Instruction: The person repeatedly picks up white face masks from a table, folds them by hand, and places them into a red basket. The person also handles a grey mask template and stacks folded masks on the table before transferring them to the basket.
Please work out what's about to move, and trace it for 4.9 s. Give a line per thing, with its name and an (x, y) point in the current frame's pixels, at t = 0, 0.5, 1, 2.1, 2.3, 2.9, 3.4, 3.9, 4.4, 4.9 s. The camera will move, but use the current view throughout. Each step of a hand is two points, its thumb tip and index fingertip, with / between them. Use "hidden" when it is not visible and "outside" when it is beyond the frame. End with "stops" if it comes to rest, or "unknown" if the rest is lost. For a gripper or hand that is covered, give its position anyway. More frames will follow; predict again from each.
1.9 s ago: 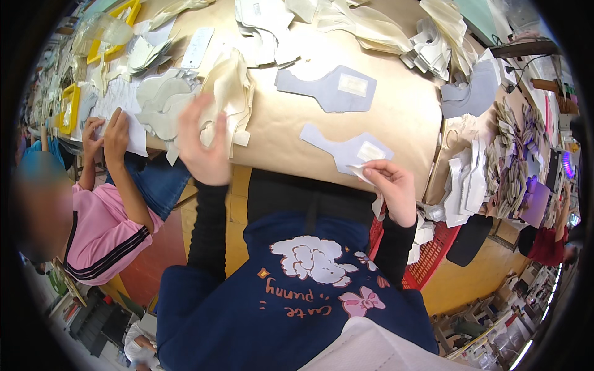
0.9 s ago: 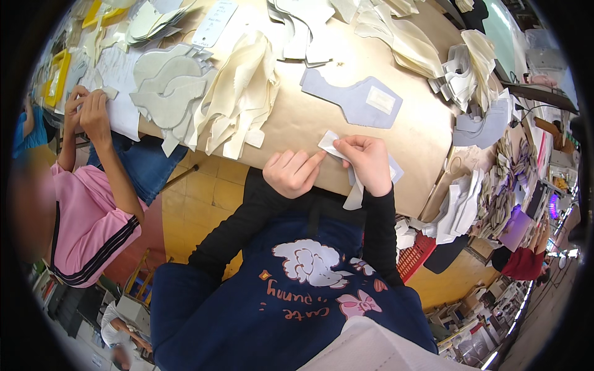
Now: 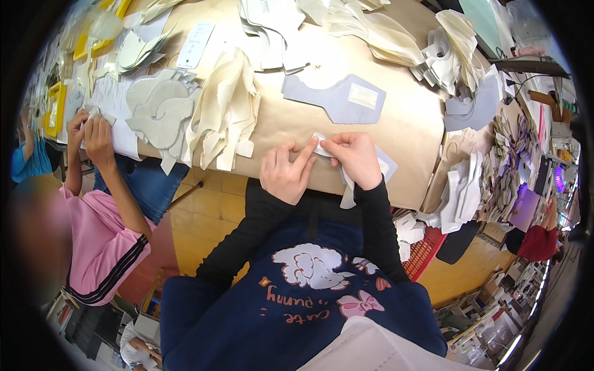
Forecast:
white fabric lining piece: (348, 181) (349, 174) (353, 169) (349, 165) (350, 166) (362, 163) (362, 164) (359, 164) (346, 164) (354, 165)
right hand: (324, 141)/(326, 150) (359, 191)/(354, 160) (376, 177)/(375, 157) (374, 171)/(374, 155) (373, 172)/(374, 155) (371, 169)/(375, 151) (377, 174)/(382, 162) (372, 177)/(374, 167) (353, 194)/(351, 184) (373, 175)/(376, 165)

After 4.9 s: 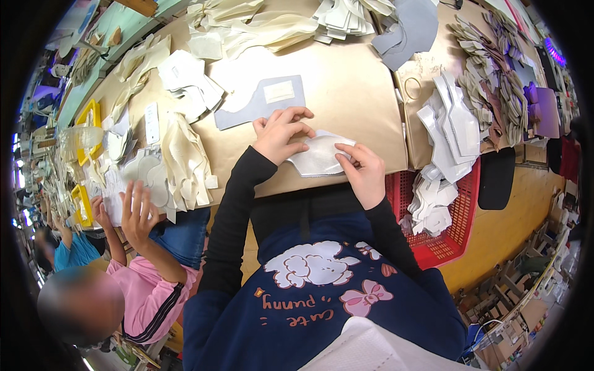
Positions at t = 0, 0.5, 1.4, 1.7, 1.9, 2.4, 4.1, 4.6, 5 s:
grey cut piece with label patch: (316, 155) (316, 155) (316, 155) (316, 155) (316, 155) (313, 159) (322, 166) (321, 157) (321, 154)
left hand: (304, 153)/(309, 140) (304, 148)/(308, 139) (332, 202)/(344, 165) (326, 200)/(344, 168) (327, 201)/(344, 173) (267, 157)/(258, 142) (347, 194)/(345, 181) (330, 176)/(329, 172) (340, 171)/(333, 168)
right hand: (339, 156)/(338, 145) (338, 157)/(337, 145) (350, 168)/(347, 152) (352, 163)/(350, 143) (358, 154)/(363, 131) (330, 153)/(336, 135) (351, 188)/(348, 186) (341, 183)/(338, 182) (341, 184)/(342, 179)

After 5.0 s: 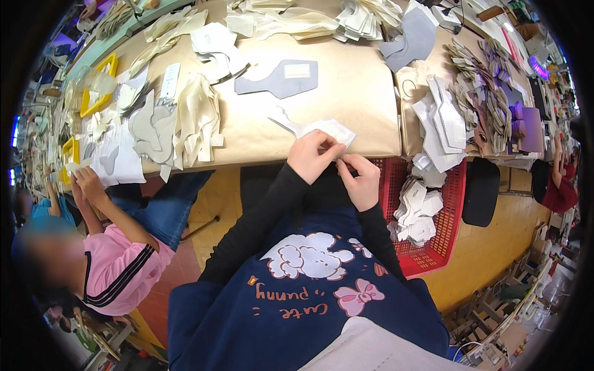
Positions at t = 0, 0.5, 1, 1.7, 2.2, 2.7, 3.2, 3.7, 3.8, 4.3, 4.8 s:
white fabric lining piece: (322, 131) (320, 129) (317, 128) (304, 134) (299, 128) (305, 122) (325, 123) (327, 127) (327, 130) (325, 128) (323, 125)
grey cut piece with label patch: (324, 132) (322, 130) (319, 129) (306, 134) (323, 129) (323, 114) (327, 125) stops
left hand: (340, 149)/(333, 148) (339, 149)/(333, 147) (329, 145)/(324, 142) (332, 147)/(327, 144) (288, 130)/(298, 120) (298, 141)/(304, 134) (285, 139)/(282, 120) (296, 151)/(292, 122) (299, 152)/(294, 122) (303, 150)/(303, 125) (304, 133)/(306, 120)
right hand: (340, 161)/(341, 158) (335, 165)/(336, 160) (335, 160)/(334, 158) (341, 146)/(336, 146) (347, 124)/(343, 127) (327, 146)/(345, 96) (342, 123)/(343, 98) (342, 122)/(342, 106) (344, 126)/(344, 106) (335, 120)/(339, 104) (334, 122)/(338, 102)

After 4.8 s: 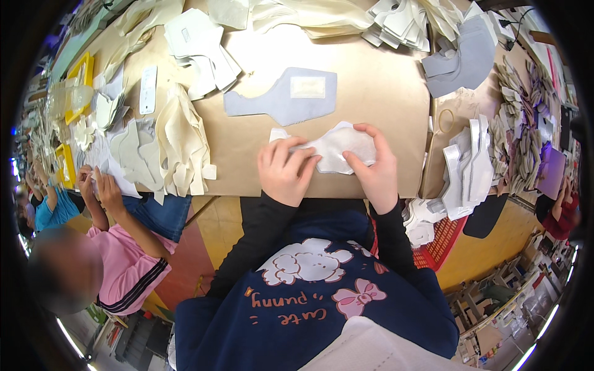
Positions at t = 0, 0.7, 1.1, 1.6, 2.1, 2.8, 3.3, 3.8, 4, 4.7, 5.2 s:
white fabric lining piece: (335, 148) (345, 150) (348, 144) (340, 143) (336, 140) (469, 171) stops
grey cut piece with label patch: (335, 148) (335, 148) (335, 148) (335, 148) (336, 143) (469, 181) (469, 181) hidden hidden hidden hidden
white fabric lining piece: hidden hidden hidden hidden hidden (192, 116) (192, 113) (189, 115) (189, 116) (186, 122) (110, 227)
left hand: (311, 158)/(315, 145) (329, 154)/(337, 130) (350, 160)/(342, 123) (356, 167)/(356, 128) (354, 166)/(365, 136) (182, 130)/(180, 125) (196, 128)/(194, 121) (202, 127)/(197, 121) (202, 125)/(200, 119) (169, 143)/(169, 134) (109, 246)/(97, 224)
right hand: (348, 152)/(357, 127) (372, 158)/(373, 149) (365, 168)/(369, 150) (375, 156)/(372, 133) (367, 150)/(375, 133) (503, 193)/(510, 188) (236, 183)/(224, 173) (209, 116)/(201, 103) (208, 117)/(201, 104) (210, 119)/(200, 111) (205, 122)/(198, 115)

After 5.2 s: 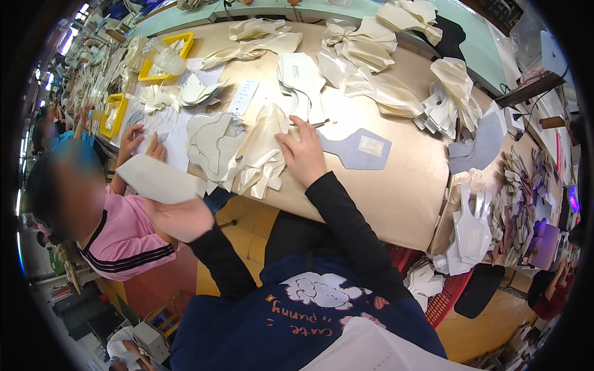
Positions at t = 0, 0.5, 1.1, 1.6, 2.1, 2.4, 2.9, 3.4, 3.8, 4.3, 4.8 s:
white fabric lining piece: (162, 180) (377, 265) (393, 242) (418, 264) (422, 271) (404, 267) (357, 240) (348, 232) (349, 232) (349, 230) (339, 223)
grey cut piece with label patch: (357, 148) (357, 148) (364, 173) (370, 135) (374, 223) (373, 223) (390, 211) stops
left hand: (151, 195)/(149, 171) (365, 266)/(371, 260) (361, 197)/(370, 178) (344, 152)/(346, 143) (340, 225)/(345, 213) (345, 231)/(347, 213) (340, 228)/(336, 207) (341, 228)/(337, 208) (338, 227)/(338, 203) (337, 223)/(337, 202) (338, 209)/(337, 203)
right hand: (283, 144)/(280, 136) (367, 235)/(362, 215) (411, 235)/(417, 219) (452, 251)/(446, 237) (444, 245)/(438, 240) (414, 238)/(409, 240) (350, 199)/(350, 205) (350, 199)/(351, 205) (348, 199)/(351, 205) (351, 201)/(351, 202) (366, 233)/(362, 219)

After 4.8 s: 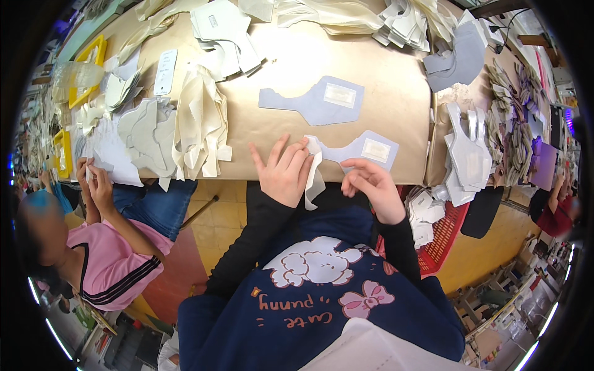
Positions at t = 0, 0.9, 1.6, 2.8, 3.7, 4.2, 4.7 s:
white fabric lining piece: (314, 174) (361, 159) (359, 156) (359, 155) (359, 152) (353, 151) (359, 153)
left hand: (308, 159)/(305, 153) (304, 155)/(303, 153) (314, 152)/(307, 147) (334, 164)/(349, 149) (364, 167)/(372, 139) (362, 178)/(374, 152) (358, 194)/(376, 184)
right hand: (347, 180)/(339, 164) (361, 168)/(361, 166) (359, 166)/(356, 171) (380, 162)/(376, 167) (381, 164)/(386, 172) (384, 165)/(383, 143) (387, 158)/(395, 138)

